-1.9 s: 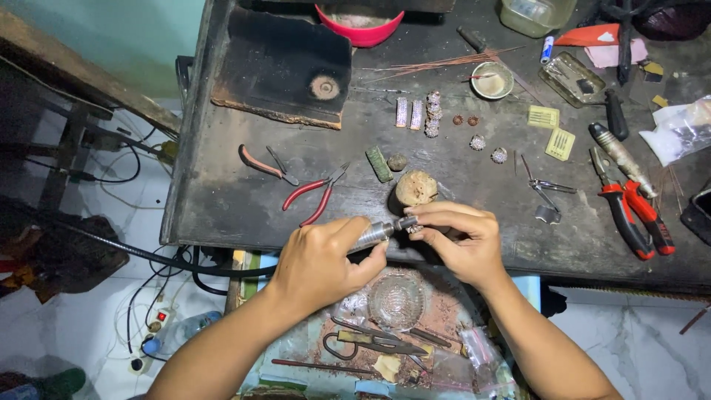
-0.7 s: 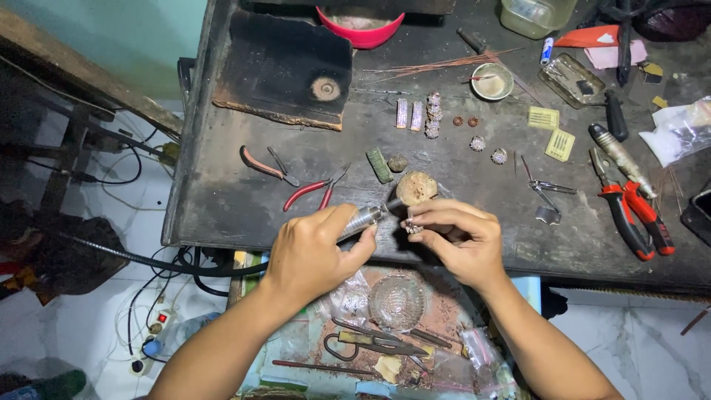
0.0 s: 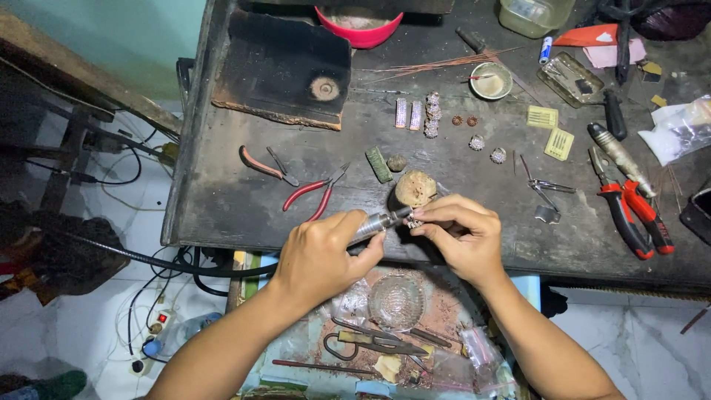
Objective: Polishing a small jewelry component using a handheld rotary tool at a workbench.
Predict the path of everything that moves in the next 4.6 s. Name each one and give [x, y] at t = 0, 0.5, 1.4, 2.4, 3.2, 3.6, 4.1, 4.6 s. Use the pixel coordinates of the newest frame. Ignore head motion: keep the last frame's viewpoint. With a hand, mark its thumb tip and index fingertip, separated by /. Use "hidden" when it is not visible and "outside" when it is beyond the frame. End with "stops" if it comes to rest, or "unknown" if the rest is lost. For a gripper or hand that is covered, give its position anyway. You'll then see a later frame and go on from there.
right hand: [412, 222]/[416, 217] [414, 221]/[422, 216] [416, 218]/[425, 230] stops

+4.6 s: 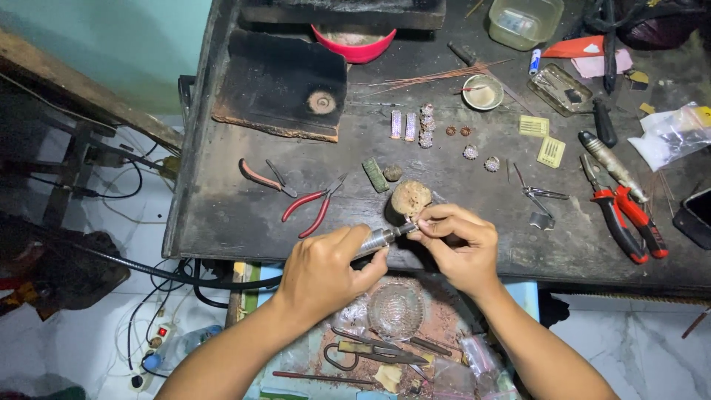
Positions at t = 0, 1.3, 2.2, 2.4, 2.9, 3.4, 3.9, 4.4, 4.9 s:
silver rotary tool handpiece: [374, 239] [365, 227] [373, 235] stops
left hand: [380, 251]/[368, 239] [373, 238]/[358, 230] [382, 246]/[366, 235] stops
right hand: [412, 225]/[420, 236] [411, 225]/[419, 230] [428, 225]/[428, 216] [426, 226]/[424, 218] stops

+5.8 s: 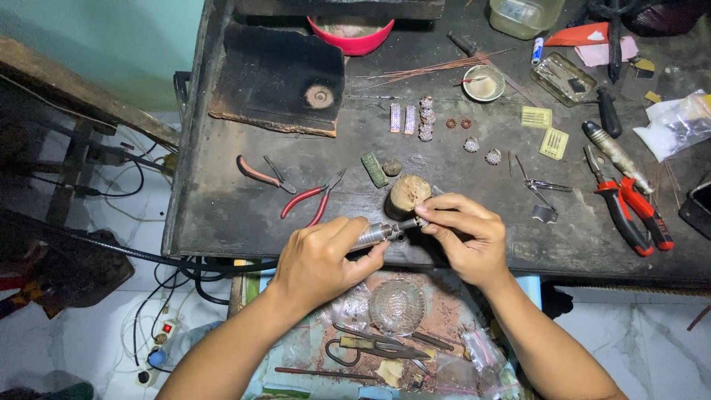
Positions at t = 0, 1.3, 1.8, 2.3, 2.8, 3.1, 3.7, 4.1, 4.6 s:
silver rotary tool handpiece: [372, 234] [364, 226] [355, 206] [346, 211] [360, 215] [362, 219] [367, 225] [368, 227] [374, 236]
left hand: [381, 244]/[365, 233] [374, 236]/[360, 226] [366, 218]/[355, 205] [353, 220]/[347, 204] [365, 228]/[357, 209] [366, 231]/[360, 211] [369, 239]/[362, 218] [371, 241]/[364, 222] [375, 247]/[369, 232]
right hand: [421, 221]/[418, 214] [421, 221]/[421, 211] [419, 240]/[423, 235] [431, 237]/[424, 217] [413, 232]/[420, 219] [417, 230]/[417, 222] [414, 225]/[412, 224] stops

